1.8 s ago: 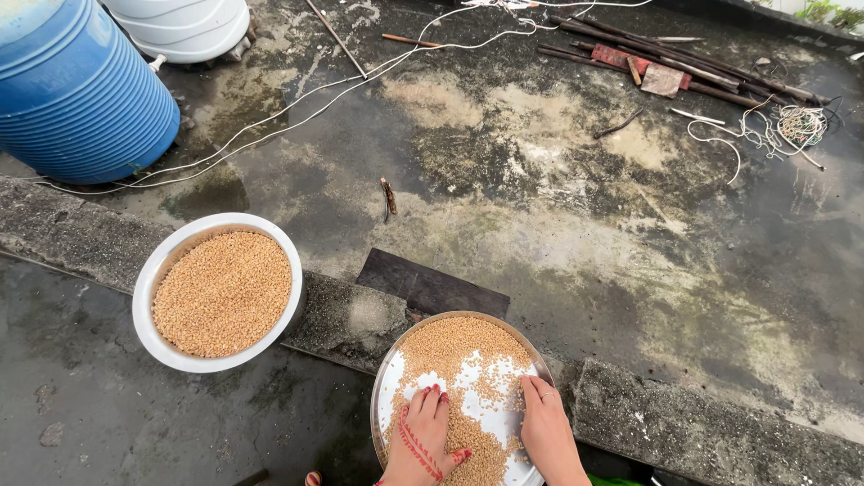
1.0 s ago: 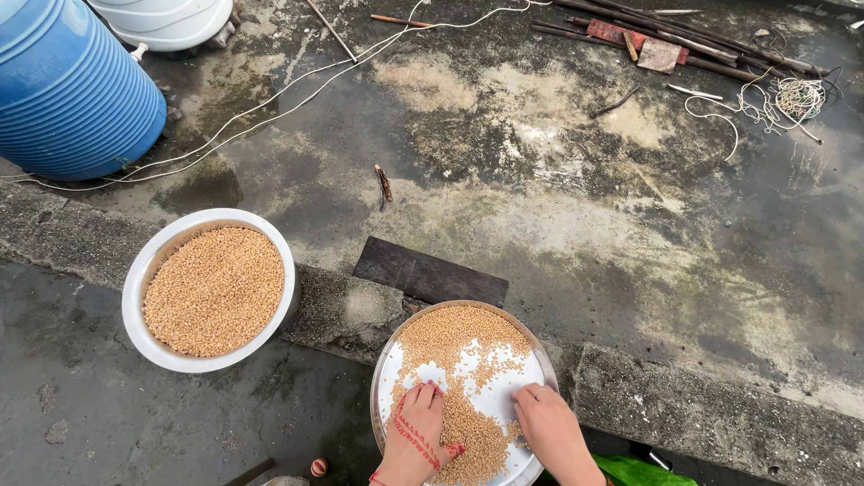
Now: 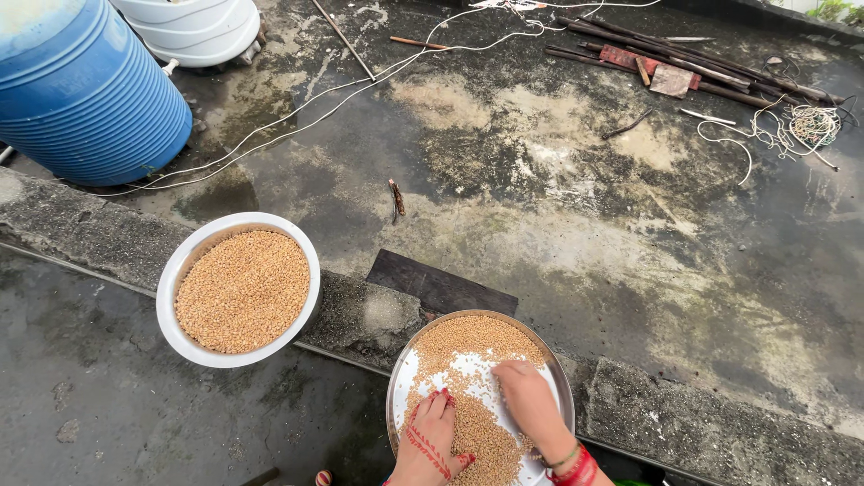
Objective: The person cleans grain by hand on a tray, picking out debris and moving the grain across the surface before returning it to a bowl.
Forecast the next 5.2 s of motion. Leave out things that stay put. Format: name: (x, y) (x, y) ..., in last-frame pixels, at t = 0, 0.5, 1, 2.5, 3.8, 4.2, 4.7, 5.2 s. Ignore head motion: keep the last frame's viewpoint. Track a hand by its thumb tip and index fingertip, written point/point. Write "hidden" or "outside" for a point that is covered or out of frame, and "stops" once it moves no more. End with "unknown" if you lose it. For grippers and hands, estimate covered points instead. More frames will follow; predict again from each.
left hand: (474, 463)/(447, 404) (473, 464)/(445, 403) (469, 462)/(443, 402) (464, 446)/(438, 386) (474, 455)/(443, 385) stops
right hand: (502, 379)/(492, 368) (549, 381)/(547, 369) (504, 432)/(485, 411) (511, 384)/(507, 369) (513, 381)/(501, 362) (543, 387)/(537, 371) (523, 384)/(522, 379) (525, 378)/(524, 374)

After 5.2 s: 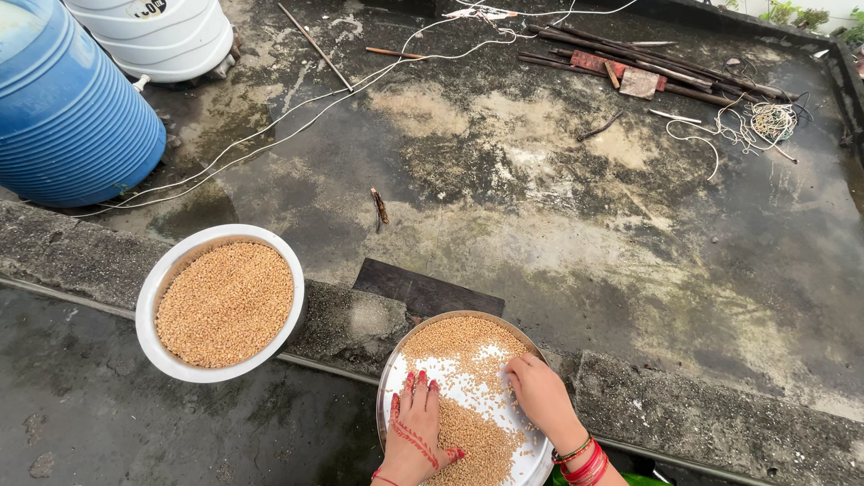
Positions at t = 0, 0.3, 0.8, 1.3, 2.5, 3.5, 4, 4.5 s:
left hand: (464, 458)/(427, 386) (464, 460)/(428, 387) (463, 462)/(428, 391) (460, 461)/(428, 388) (460, 465)/(432, 407) (465, 440)/(436, 385) (440, 409)/(437, 400) (438, 404)/(436, 401)
right hand: (511, 375)/(510, 371) (518, 374)/(513, 366) (516, 373)/(518, 372) (524, 369)/(527, 357) (513, 394)/(496, 370) (484, 364)/(473, 352) (509, 374)/(507, 367) (506, 379)/(508, 378)

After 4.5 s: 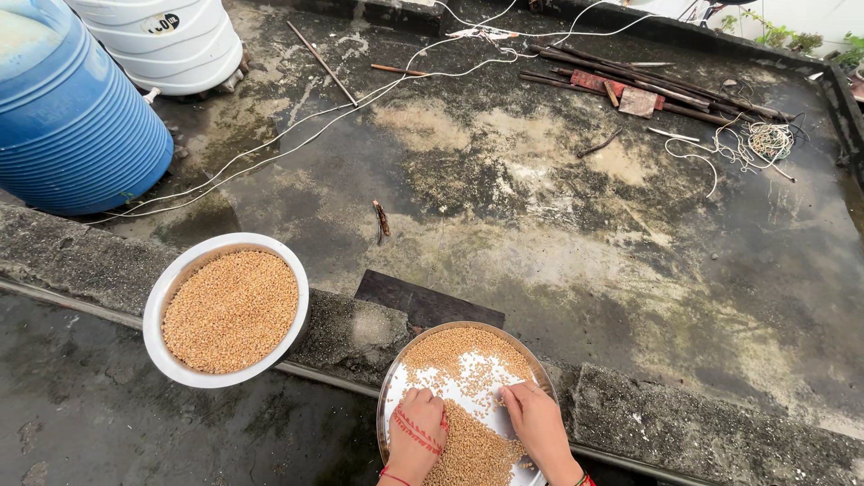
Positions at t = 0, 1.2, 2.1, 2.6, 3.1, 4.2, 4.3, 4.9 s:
loose wheat grains: (467, 409) (451, 416) (462, 412) (461, 411) (464, 421) (461, 410) stops
left hand: (437, 420)/(435, 416) (411, 419)/(417, 405) (422, 412)/(425, 406) (429, 410)/(429, 404) (466, 406)/(465, 398) (439, 406)/(434, 400) (438, 406)/(433, 399) (432, 396)/(429, 388)
right hand: (506, 395)/(507, 394) (444, 387)/(426, 367) (490, 391)/(485, 386) (484, 392)/(489, 389) (480, 400)/(483, 400) (475, 391)/(474, 390) (475, 386)/(474, 384) (462, 376)/(467, 376)

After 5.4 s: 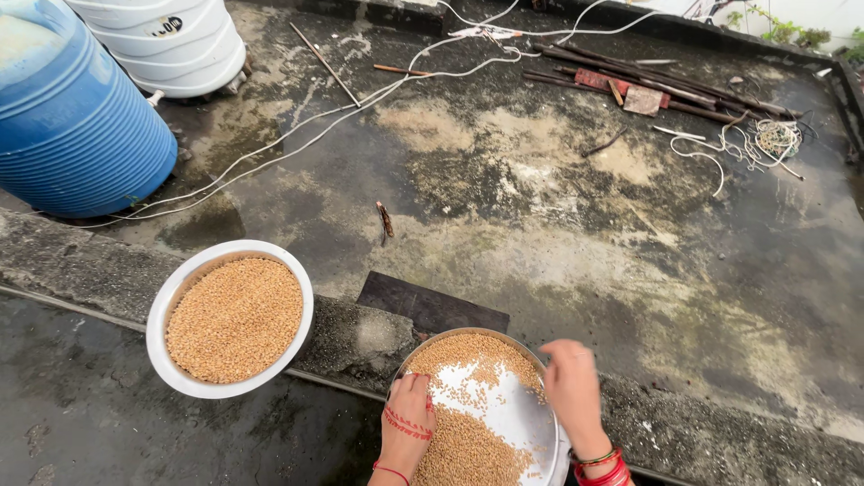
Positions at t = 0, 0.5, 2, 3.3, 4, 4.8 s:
left hand: (426, 404)/(426, 379) (414, 400)/(420, 385) (454, 421)/(443, 390) (477, 398)/(474, 399) (474, 392)/(472, 398) (467, 386)/(470, 384)
right hand: (548, 364)/(544, 346) (497, 397)/(485, 378) (506, 397)/(507, 392) (488, 400)/(494, 384) (481, 399)/(486, 386) (498, 383)/(501, 364)

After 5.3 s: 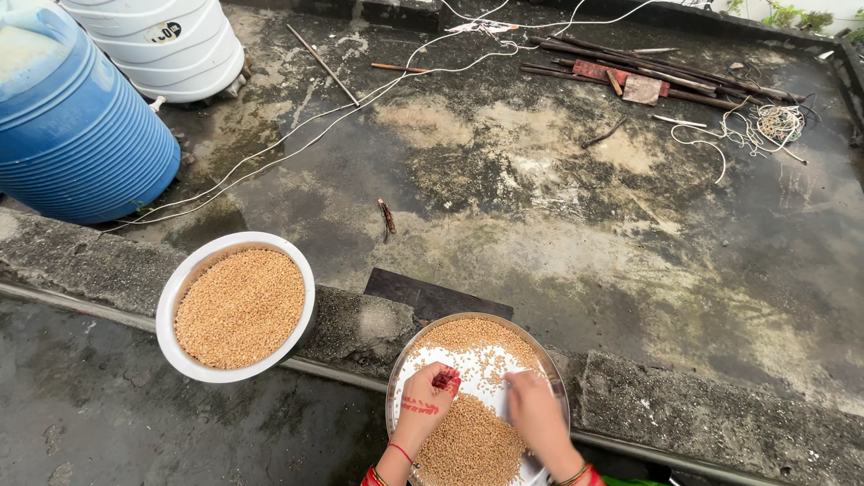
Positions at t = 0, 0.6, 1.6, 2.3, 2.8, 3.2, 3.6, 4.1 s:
left hand: (455, 384)/(453, 385) (441, 397)/(429, 367) (442, 418)/(440, 390) (459, 427)/(441, 383) (462, 426)/(442, 384) stops
right hand: (513, 392)/(507, 374) (476, 416)/(457, 400) (497, 364)/(493, 358) (489, 421)/(474, 407) (483, 399)/(464, 386) (457, 365)/(446, 349) (491, 366)/(485, 359) (499, 381)/(492, 367)

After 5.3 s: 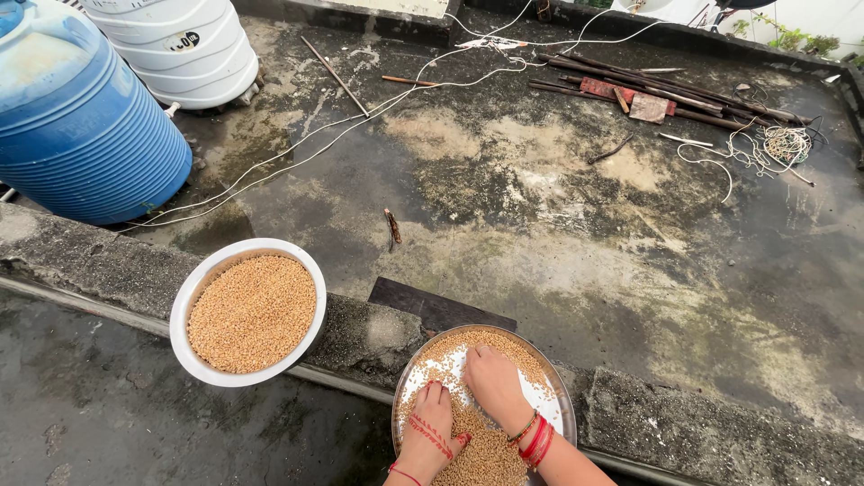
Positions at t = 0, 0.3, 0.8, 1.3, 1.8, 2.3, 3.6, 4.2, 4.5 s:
left hand: (468, 443)/(442, 398) (471, 443)/(444, 401) (435, 415)/(432, 398) (418, 392)/(416, 384) (446, 399)/(441, 374) (451, 415)/(444, 387) (447, 424)/(443, 401) (447, 431)/(437, 398) (445, 433)/(442, 400)
right hand: (467, 371)/(473, 363) (530, 333)/(529, 315) (477, 395)/(466, 378) (439, 371)/(429, 353) (511, 379)/(506, 365) (477, 418)/(466, 404) (514, 384)/(514, 375) (485, 413)/(475, 397) (477, 409)/(466, 393)

